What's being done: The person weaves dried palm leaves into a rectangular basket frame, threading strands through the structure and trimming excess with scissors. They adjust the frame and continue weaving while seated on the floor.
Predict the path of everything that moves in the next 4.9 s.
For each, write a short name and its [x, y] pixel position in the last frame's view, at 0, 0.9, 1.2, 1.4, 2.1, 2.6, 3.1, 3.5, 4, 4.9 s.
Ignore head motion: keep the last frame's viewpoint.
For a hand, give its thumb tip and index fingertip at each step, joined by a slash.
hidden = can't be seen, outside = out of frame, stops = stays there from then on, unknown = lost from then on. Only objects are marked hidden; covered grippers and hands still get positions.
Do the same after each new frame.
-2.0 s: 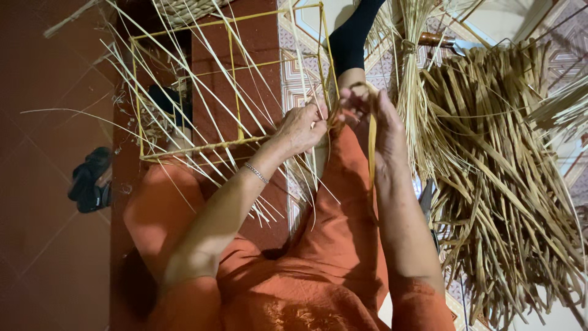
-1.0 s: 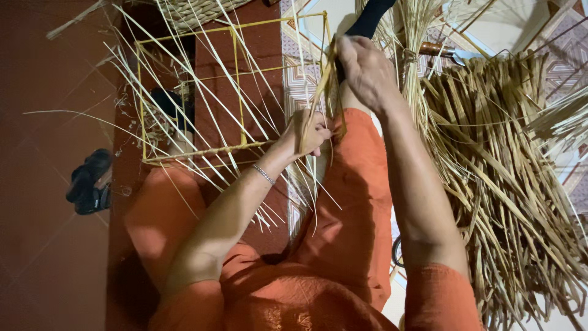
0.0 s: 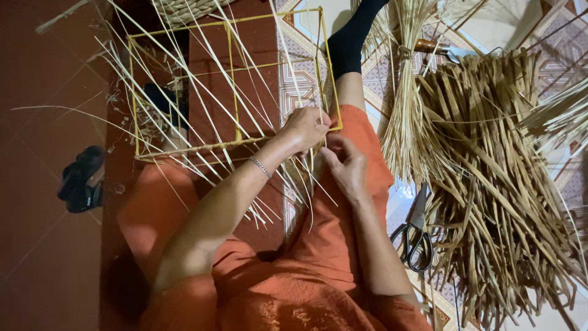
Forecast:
brown dried palm leaf strip: [325, 143] [343, 148] [395, 115] [384, 82] [334, 100] [330, 143] [364, 110] [334, 94] [341, 86] [361, 113]
left hand: [326, 126]/[328, 126] [324, 130]/[331, 119] [329, 132]/[326, 122] [331, 131]/[327, 119] [318, 140]/[323, 141] [318, 138]/[326, 116] [327, 130]/[326, 120] [323, 136]/[326, 130] [318, 139]/[328, 132] [332, 128]/[331, 123]
right hand: [324, 148]/[328, 139] [369, 147]/[366, 168] [461, 120]/[436, 140] [446, 72]/[415, 86] [341, 42]/[351, 66] [332, 157]/[341, 147] [433, 105]/[413, 116] [343, 54]/[334, 70] [340, 33]/[355, 58] [408, 110]/[391, 115]

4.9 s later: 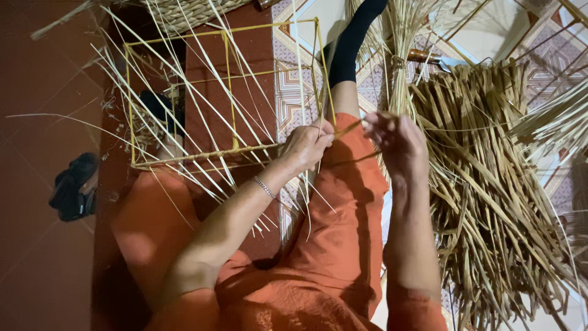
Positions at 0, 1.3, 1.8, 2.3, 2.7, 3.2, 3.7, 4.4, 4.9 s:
brown dried palm leaf strip: [358, 123] [333, 150] [353, 152] [350, 158] [376, 163] [386, 152] [397, 155] [398, 154] [384, 161]
left hand: [330, 137]/[329, 133] [330, 138]/[327, 136] [332, 133]/[330, 139] [330, 135]/[326, 140] [324, 143]/[322, 136] [335, 150]/[338, 148] [338, 150]/[341, 145] [327, 154]/[330, 147] [252, 181]/[254, 175]
right hand: [404, 121]/[387, 125] [335, 162]/[334, 165] [367, 160]/[369, 159] [355, 159]/[360, 158] [341, 144]/[335, 149] [339, 154]/[341, 149] [340, 156]/[342, 151] [353, 147]/[347, 147] [359, 145]/[354, 150]

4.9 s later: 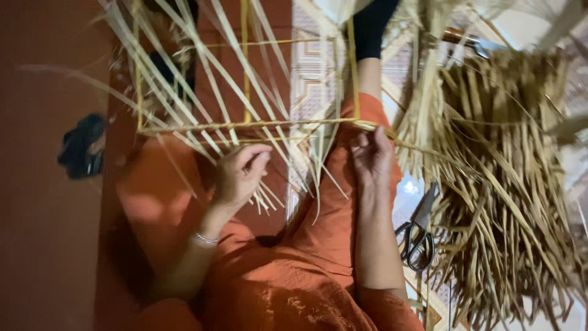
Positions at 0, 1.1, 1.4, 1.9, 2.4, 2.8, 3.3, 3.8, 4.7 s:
yellow wire basket frame with pale ribs: [246, 53] [235, 59] [252, 75] [245, 88] [243, 86] [251, 86] [251, 87] [250, 83] [265, 80]
brown dried palm leaf strip: [409, 147] [405, 133] [414, 136] [400, 131] stops
left hand: [266, 155]/[268, 148] [156, 122]/[151, 117] [170, 110]/[155, 102] [181, 161]/[162, 153] [215, 176]/[214, 172] [224, 164]/[225, 167] [227, 167]/[228, 169] [229, 169]/[226, 171] [232, 181]/[227, 172]
right hand: [382, 126]/[376, 132] [377, 112]/[375, 115] [377, 115]/[380, 115] [372, 149]/[373, 142] [308, 186]/[307, 181] [298, 190]/[296, 185] [276, 199]/[274, 194] [242, 195]/[241, 194] [243, 181]/[241, 178]

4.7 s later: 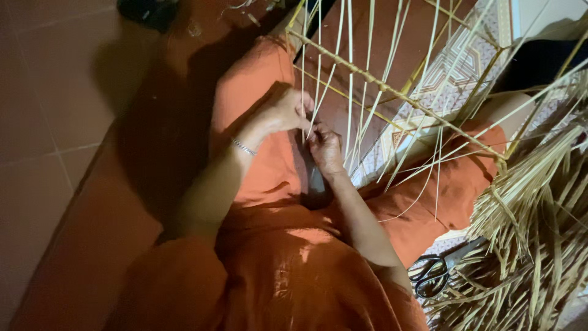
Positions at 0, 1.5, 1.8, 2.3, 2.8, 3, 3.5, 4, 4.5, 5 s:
yellow wire basket frame with pale ribs: [418, 51] [407, 44] [413, 42] [415, 43] [417, 42] [417, 42] [411, 40] [408, 41] stops
left hand: [305, 125]/[306, 113] [325, 105]/[320, 104] [321, 104]/[315, 109] [327, 115]/[323, 113] [328, 129]/[324, 122] [328, 124]/[326, 121] [330, 106]/[325, 106] [329, 107]/[330, 107] [339, 104]/[337, 104] [337, 109]/[334, 106]
right hand: [308, 130]/[308, 126] [337, 115]/[342, 120] [336, 120]/[338, 119] [335, 118]/[339, 120] [335, 112]/[333, 114] [336, 117]/[337, 117] [350, 119]/[350, 111] [355, 114]/[355, 111] [348, 115]/[350, 112] [345, 104]/[344, 102]

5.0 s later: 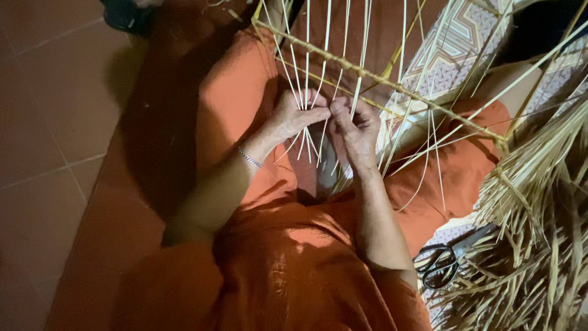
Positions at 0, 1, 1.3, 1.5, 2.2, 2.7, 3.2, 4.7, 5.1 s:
yellow wire basket frame with pale ribs: [397, 41] [394, 48] [393, 50] [393, 51] [381, 54] [379, 55] [379, 57] [373, 58] [370, 58]
left hand: [329, 112]/[326, 109] [333, 108]/[330, 107] [328, 113]/[326, 109] [328, 114]/[326, 109] [324, 116]/[321, 114] [325, 110]/[318, 113] [326, 113]/[319, 114] [320, 113]/[315, 114] [320, 113]/[313, 115]
right hand: [336, 106]/[335, 105] [351, 126]/[350, 121] [346, 123]/[340, 120] [337, 124]/[333, 123] [322, 120]/[324, 121] [374, 135]/[378, 130] [366, 133]/[368, 135] [384, 151]/[385, 151] [376, 149]/[375, 149]

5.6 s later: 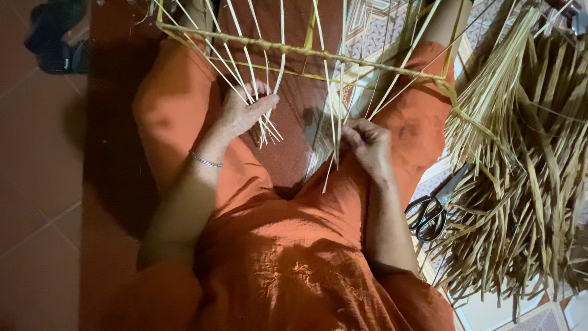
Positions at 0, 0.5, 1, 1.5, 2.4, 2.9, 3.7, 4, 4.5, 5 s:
left hand: [276, 99]/[271, 101] [261, 108]/[238, 87] [334, 173]/[335, 168] [333, 192]/[329, 190] [320, 161]/[325, 144] [334, 111]/[332, 113] [330, 114]/[327, 106] [336, 115]/[333, 103] [355, 120]/[353, 116] [357, 117]/[355, 117]
right hand: [344, 129]/[342, 128] [357, 137]/[352, 131] [350, 135]/[349, 134] [350, 129]/[350, 128] [345, 128]/[344, 128] [343, 125]/[346, 126] [344, 117]/[348, 114] [393, 116]/[396, 109] [375, 114]/[377, 111] [369, 114]/[378, 110]

